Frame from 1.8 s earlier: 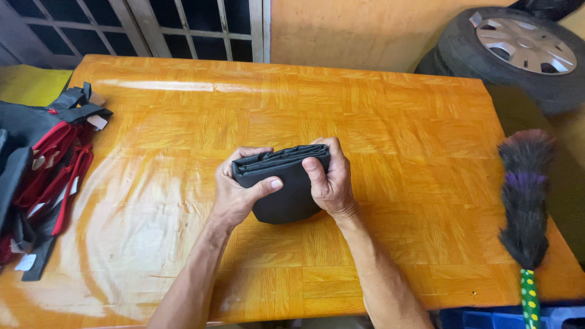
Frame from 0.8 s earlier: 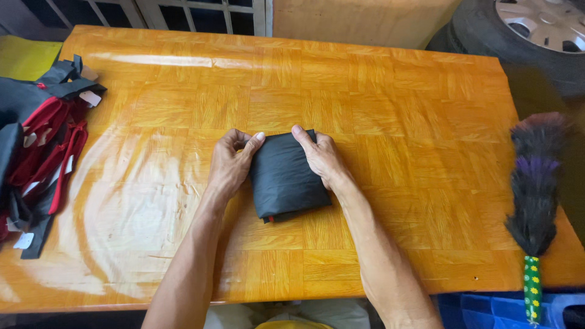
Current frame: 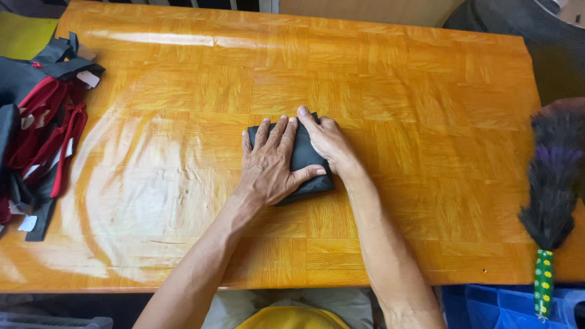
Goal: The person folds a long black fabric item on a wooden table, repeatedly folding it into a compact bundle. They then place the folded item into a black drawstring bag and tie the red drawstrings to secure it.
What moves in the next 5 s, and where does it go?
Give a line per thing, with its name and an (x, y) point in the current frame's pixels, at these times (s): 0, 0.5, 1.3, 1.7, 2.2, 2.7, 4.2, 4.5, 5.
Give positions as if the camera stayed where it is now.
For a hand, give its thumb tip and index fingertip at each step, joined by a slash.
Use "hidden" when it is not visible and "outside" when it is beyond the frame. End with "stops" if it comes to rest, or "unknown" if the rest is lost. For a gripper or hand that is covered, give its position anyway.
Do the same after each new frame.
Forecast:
folded black fabric bundle: (294, 158) (294, 159) (286, 156) (254, 148) (186, 155) (170, 164) (177, 165) (188, 165) (293, 178)
black pouch with red zipper: hidden hidden outside outside outside outside (48, 177) (81, 180) (180, 171)
left hand: (325, 171)/(293, 121) (321, 165)/(289, 122) (303, 165)/(273, 116) (266, 155)/(236, 113) (193, 163)/(152, 125) (171, 169)/(131, 133) (100, 208)/(82, 201) (132, 186)/(122, 177) (201, 176)/(186, 178)
right hand: (292, 109)/(299, 136) (295, 109)/(310, 125) (294, 103)/(306, 119) (257, 98)/(277, 111) (177, 106)/(206, 113) (156, 112)/(188, 119) (141, 118)/(186, 121) (155, 119)/(197, 119) (264, 130)/(294, 136)

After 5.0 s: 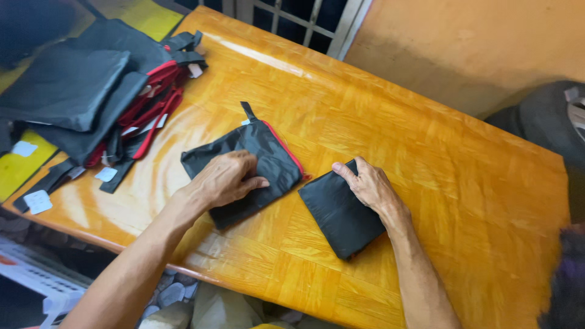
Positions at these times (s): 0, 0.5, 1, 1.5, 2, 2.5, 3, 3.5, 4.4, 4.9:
folded black fabric bundle: (342, 212) (361, 220) (365, 216) (367, 218) (368, 218) (375, 211) (392, 207) (368, 215) (381, 205) (388, 211)
black pouch with red zipper: (243, 172) (275, 157) (277, 158) (279, 156) (303, 151) (331, 129) (345, 128) (320, 152) (318, 130) (336, 136)
left hand: (266, 183)/(249, 180) (335, 172)/(313, 167) (329, 164)/(327, 149) (326, 158)/(334, 143) (350, 175)/(360, 169) (361, 163)/(379, 151) (373, 167)/(395, 155) (377, 196)/(371, 177) (345, 165)/(363, 159) (372, 167)/(391, 159)
right hand: (334, 162)/(352, 175) (359, 169)/(370, 184) (368, 168)/(376, 180) (372, 167)/(378, 180) (376, 167)/(384, 178) (390, 164)/(400, 172) (388, 169)/(414, 167) (377, 169)/(385, 180) (386, 178)/(390, 158) (382, 188)/(390, 163)

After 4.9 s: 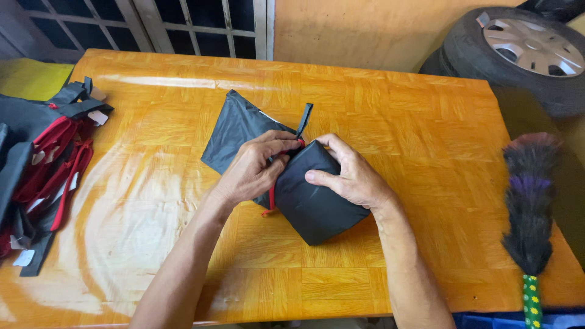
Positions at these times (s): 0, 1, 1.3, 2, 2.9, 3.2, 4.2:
folded black fabric bundle: (317, 195) (306, 200) (306, 201) (305, 205) (295, 173) (295, 174) (293, 199)
black pouch with red zipper: (245, 139) (265, 126) (265, 125) (271, 128) (301, 88) (305, 89) (298, 148)
left hand: (286, 157)/(302, 144) (291, 146)/(287, 129) (296, 148)/(288, 131) (296, 152)/(295, 129) (295, 161)/(278, 136) (291, 170)/(279, 139) (285, 189)/(282, 161)
right hand: (303, 175)/(306, 147) (294, 184)/(301, 151) (292, 184)/(301, 154) (294, 184)/(311, 152) (331, 153)/(363, 104) (324, 158)/(340, 122) (311, 181)/(312, 152)

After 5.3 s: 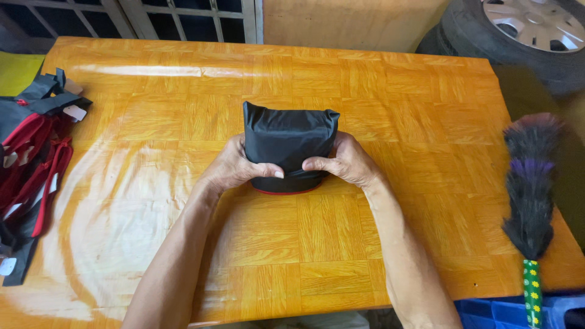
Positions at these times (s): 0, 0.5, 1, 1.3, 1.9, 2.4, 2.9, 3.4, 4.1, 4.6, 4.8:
black pouch with red zipper: (288, 148) (292, 134) (296, 132) (303, 137) (308, 132) (288, 153) (283, 155) stops
left hand: (282, 175)/(279, 142) (279, 184)/(268, 116) (266, 159)/(260, 144) (284, 169)/(272, 164) (285, 166)/(275, 143) (292, 145)/(290, 123) (293, 174)/(274, 126) (293, 175)/(282, 131) (297, 181)/(299, 158) (289, 169)/(293, 161) (290, 173)/(289, 143)
right hand: (300, 166)/(300, 138) (290, 160)/(312, 119) (298, 164)/(314, 130) (280, 165)/(315, 105) (297, 142)/(311, 111) (322, 123)/(331, 104) (283, 154)/(284, 126) (283, 149)/(287, 127) (303, 195)/(293, 153) (304, 192)/(284, 150) (295, 200)/(285, 140)

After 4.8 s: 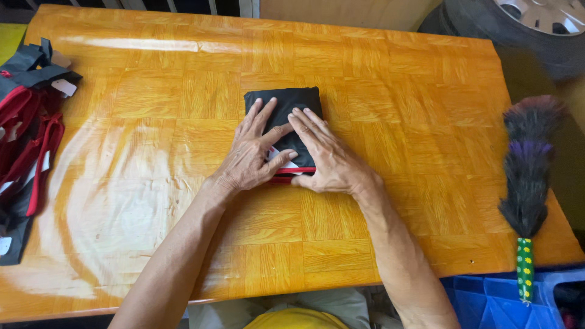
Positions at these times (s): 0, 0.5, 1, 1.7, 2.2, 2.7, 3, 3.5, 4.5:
black pouch with red zipper: (285, 135) (284, 136) (287, 136) (282, 151) (280, 153) (288, 151) (287, 132) (272, 153) (278, 144)
left hand: (294, 152)/(293, 121) (294, 157)/(277, 104) (284, 126)/(245, 96) (282, 132)/(279, 108) (281, 142)/(274, 116) (292, 137)/(264, 111) (297, 139)/(247, 93) (310, 132)/(316, 111) (281, 104)/(281, 92)
right hand: (298, 180)/(288, 119) (284, 125)/(297, 99) (305, 96)/(316, 89) (274, 128)/(288, 103) (274, 133)/(287, 111) (321, 116)/(319, 120) (333, 129)/(340, 88) (297, 144)/(308, 97) (285, 84)/(274, 90)

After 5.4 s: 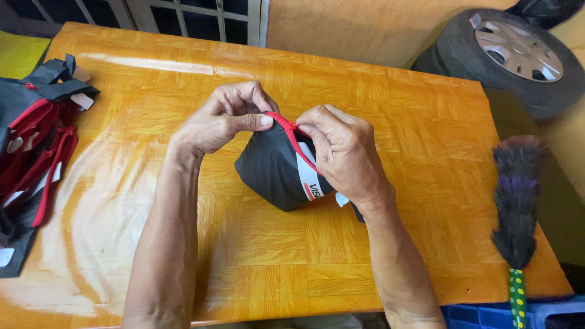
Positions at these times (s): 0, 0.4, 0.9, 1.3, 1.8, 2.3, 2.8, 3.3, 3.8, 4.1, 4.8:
black pouch with red zipper: (286, 166) (284, 169) (284, 170) (280, 171) (272, 175) (277, 172) (288, 192) (310, 207) (297, 183) (299, 186) (299, 193)
left hand: (274, 123)/(272, 113) (291, 143)/(293, 130) (290, 138)/(288, 132) (279, 135)/(279, 129) (281, 143)/(290, 139) (282, 132)/(282, 122) (289, 154)/(304, 150) (305, 183)/(317, 174) (295, 156)/(309, 146) (296, 164)/(310, 154) (307, 172)/(303, 131)
right hand: (303, 121)/(293, 127) (302, 121)/(289, 124) (297, 127)/(289, 135) (283, 169)/(293, 149) (284, 159)/(292, 157) (292, 150)/(294, 149) (304, 175)/(306, 171) (319, 189)/(320, 186) (310, 165)/(308, 163) (308, 169)/(306, 166) (304, 173)/(315, 164)

